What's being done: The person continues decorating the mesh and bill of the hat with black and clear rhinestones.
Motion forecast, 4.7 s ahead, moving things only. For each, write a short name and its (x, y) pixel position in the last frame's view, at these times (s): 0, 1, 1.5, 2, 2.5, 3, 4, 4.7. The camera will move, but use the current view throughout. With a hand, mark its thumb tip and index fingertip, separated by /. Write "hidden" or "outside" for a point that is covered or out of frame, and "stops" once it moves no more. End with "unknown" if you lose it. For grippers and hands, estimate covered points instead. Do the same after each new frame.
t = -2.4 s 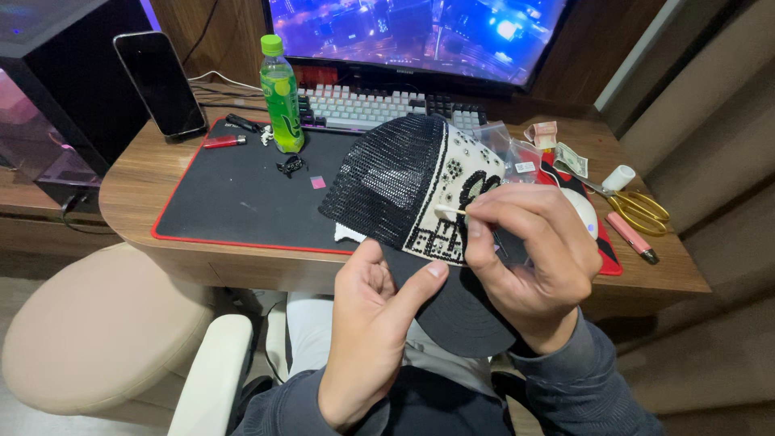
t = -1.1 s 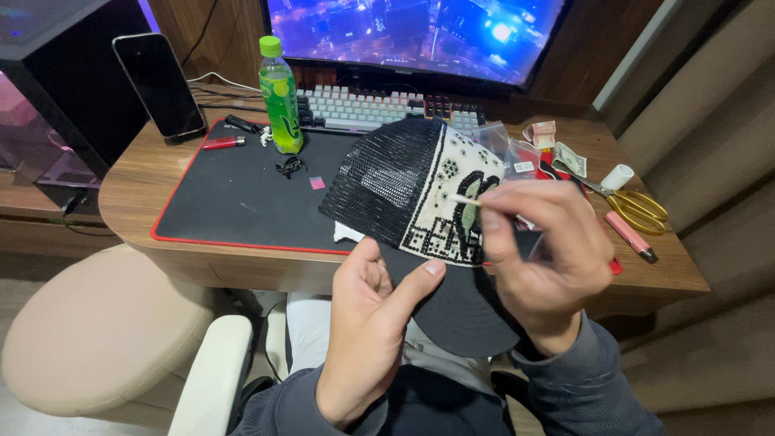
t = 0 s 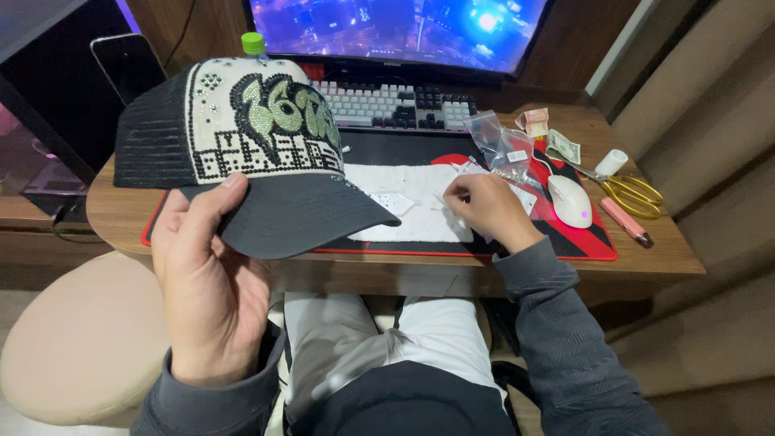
black and white rhinestone trucker hat: (236, 151) (379, 201) (422, 216) (423, 217) (424, 218) (418, 216) (182, 134) (192, 138)
thin swab stick: (446, 200) (465, 188) (448, 211) (444, 207) (443, 212) (464, 203) (439, 226) (439, 226)
left hand: (237, 181)/(221, 181) (394, 238)/(335, 263) (437, 267)/(377, 291) (440, 267)/(383, 291) (439, 269)/(401, 280) (435, 265)/(369, 288) (196, 173)/(169, 180) (208, 172)/(171, 206)
right hand: (448, 197)/(448, 201) (476, 188)/(478, 180) (460, 210)/(462, 205) (459, 206)/(461, 205) (457, 213)/(458, 208) (475, 201)/(477, 201) (453, 188)/(463, 182) (395, 184)/(397, 190)

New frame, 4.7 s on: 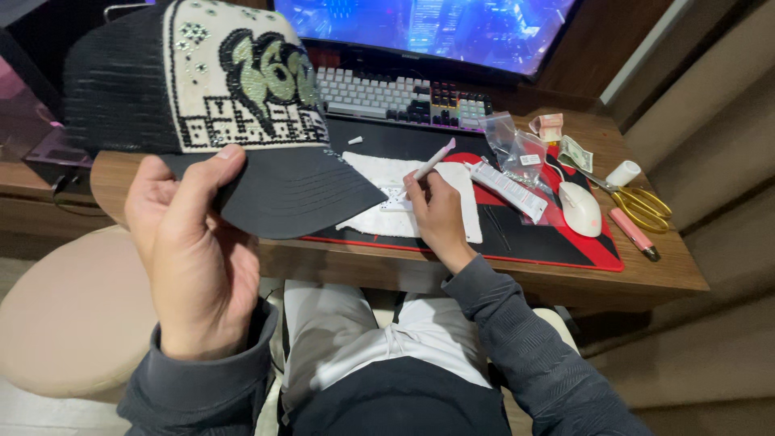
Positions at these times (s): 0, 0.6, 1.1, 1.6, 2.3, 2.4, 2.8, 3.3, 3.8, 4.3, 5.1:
black and white rhinestone trucker hat: (218, 115) (227, 121) (241, 126) (359, 168) (436, 207) (438, 207) (439, 208) (440, 208) (439, 208) (440, 208) (205, 115)
white rhinestone picker pen with pink end: (432, 161) (425, 167) (434, 163) (545, 131) (591, 225) (590, 224) (588, 224) (585, 224) (584, 223) (581, 220) (464, 152)
left hand: (232, 152)/(192, 184) (243, 156)/(211, 167) (255, 158)/(210, 186) (370, 198)/(311, 217) (448, 256)/(389, 274) (452, 258)/(436, 237) (454, 259)/(417, 267) (454, 259)/(409, 271) (453, 257)/(414, 269) (452, 257)/(415, 266) (232, 159)/(198, 184)
right hand: (408, 179)/(408, 185) (404, 183)/(406, 193) (410, 180)/(408, 184) (518, 137)/(492, 147) (496, 210)/(497, 195) (495, 209)/(500, 197) (495, 209)/(497, 197) (491, 209)/(495, 197) (490, 209)/(493, 195) (489, 209)/(493, 193) (436, 164)/(432, 167)

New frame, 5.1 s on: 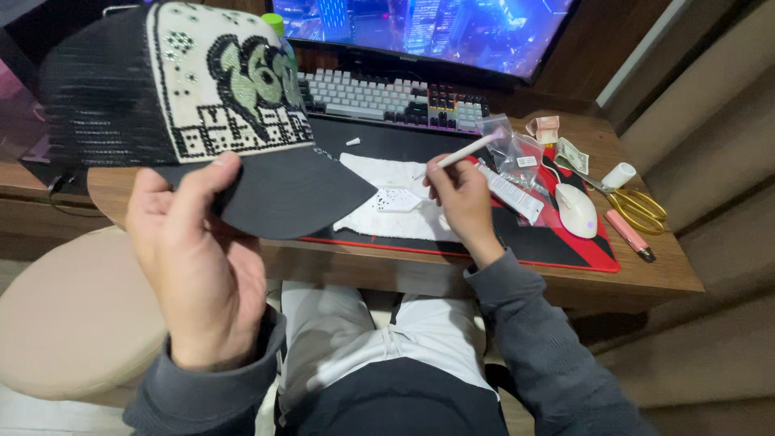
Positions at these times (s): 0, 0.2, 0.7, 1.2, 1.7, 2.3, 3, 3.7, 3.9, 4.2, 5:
black and white rhinestone trucker hat: (200, 115) (199, 119) (229, 128) (247, 131) (342, 168) (422, 203) (428, 206) (427, 206) (392, 188) (260, 127) (263, 136)
white rhinestone picker pen with pink end: (460, 154) (444, 161) (432, 167) (433, 166) (512, 126) (576, 201) (574, 202) (584, 198) (616, 148) (472, 151) (437, 169)
left hand: (227, 159)/(193, 184) (217, 158)/(181, 192) (242, 161)/(202, 190) (258, 166)/(226, 171) (357, 197)/(309, 215) (437, 251)/(417, 240) (444, 256)/(429, 238) (441, 254)/(428, 224) (403, 228)/(340, 249) (291, 170)/(259, 165) (291, 168)/(258, 168)
right hand: (432, 165)/(428, 168) (417, 177)/(415, 180) (411, 184)/(413, 186) (411, 183)/(413, 183) (480, 132)/(473, 137) (491, 196)/(488, 186) (490, 197)/(488, 188) (503, 192)/(500, 185) (555, 144)/(547, 143) (442, 163)/(440, 162) (416, 186)/(416, 187)

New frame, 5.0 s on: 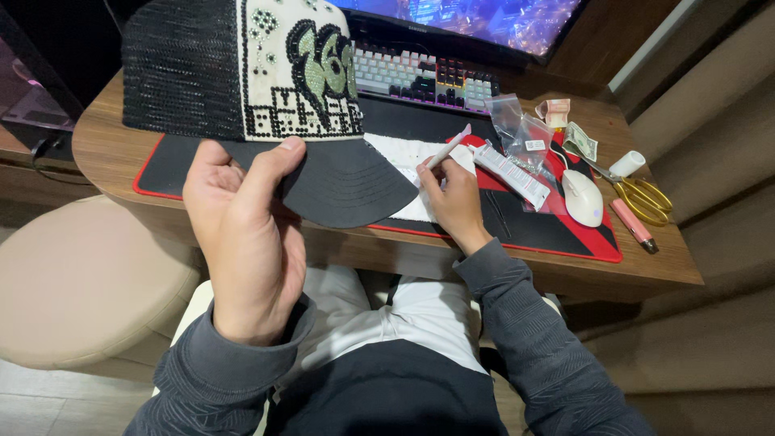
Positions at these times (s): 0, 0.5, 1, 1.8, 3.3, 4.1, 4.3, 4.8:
black and white rhinestone trucker hat: (266, 105) (281, 108) (369, 150) (437, 185) (439, 186) (228, 85) (226, 88) (243, 95)
white rhinestone picker pen with pink end: (444, 150) (447, 149) (533, 121) (597, 241) (608, 238) (461, 137) (449, 141) (446, 143)
left hand: (297, 143)/(261, 142) (312, 149)/(264, 170) (384, 186)/(328, 208) (449, 243)/(402, 259) (449, 240)/(438, 207) (248, 129)/(211, 148) (251, 130)/(215, 142) (270, 137)/(234, 137)
right hand: (422, 167)/(421, 169) (423, 167)/(421, 168) (499, 125)/(490, 129) (504, 213)/(504, 197) (513, 206)/(513, 194) (434, 150)/(432, 151) (425, 156)/(422, 158) (426, 159)/(424, 163)

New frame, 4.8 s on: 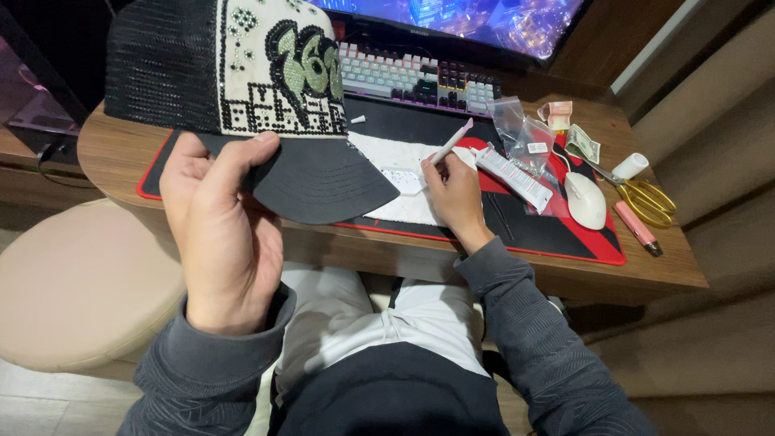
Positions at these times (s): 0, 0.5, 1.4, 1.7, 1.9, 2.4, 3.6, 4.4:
black and white rhinestone trucker hat: (245, 99) (324, 127) (434, 189) (434, 188) (434, 188) (433, 188) (362, 140) (208, 84)
white rhinestone picker pen with pink end: (448, 145) (499, 117) (586, 170) (585, 169) (582, 171) (579, 172) (558, 110) (438, 143)
left hand: (271, 140)/(236, 141) (346, 167)/(283, 192) (448, 233)/(424, 229) (447, 234)/(423, 232) (446, 234)/(391, 249) (447, 235)/(408, 243) (371, 178)/(309, 195) (221, 118)/(174, 147)
right hand: (427, 161)/(426, 165) (462, 129)/(458, 128) (501, 167)/(497, 161) (498, 167)/(495, 161) (496, 168)/(493, 160) (494, 168)/(492, 162) (518, 109)/(516, 107) (418, 157)/(416, 160)

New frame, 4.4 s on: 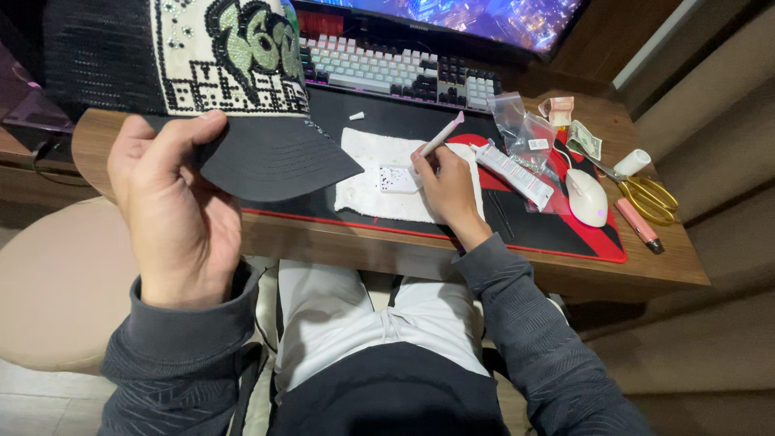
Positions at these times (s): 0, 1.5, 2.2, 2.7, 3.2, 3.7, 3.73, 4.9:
black and white rhinestone trucker hat: (200, 82) (422, 177) (424, 177) (422, 177) (421, 180) (375, 153) (355, 146) (262, 105)
white rhinestone picker pen with pink end: (437, 140) (581, 228) (587, 236) (582, 233) (604, 205) (606, 110) (594, 106) (450, 137)
left hand: (214, 117)/(166, 147) (436, 236)/(421, 211) (440, 239)/(405, 244) (439, 238)/(408, 236) (437, 233)/(422, 197) (383, 192)/(323, 205) (367, 183)/(307, 200) (283, 142)/(231, 164)
right hand: (416, 155)/(415, 157) (486, 206)/(488, 191) (491, 208)/(491, 191) (487, 201)/(489, 189) (513, 190)/(509, 180) (565, 101)/(554, 99) (545, 102)/(538, 99) (422, 151)/(418, 151)

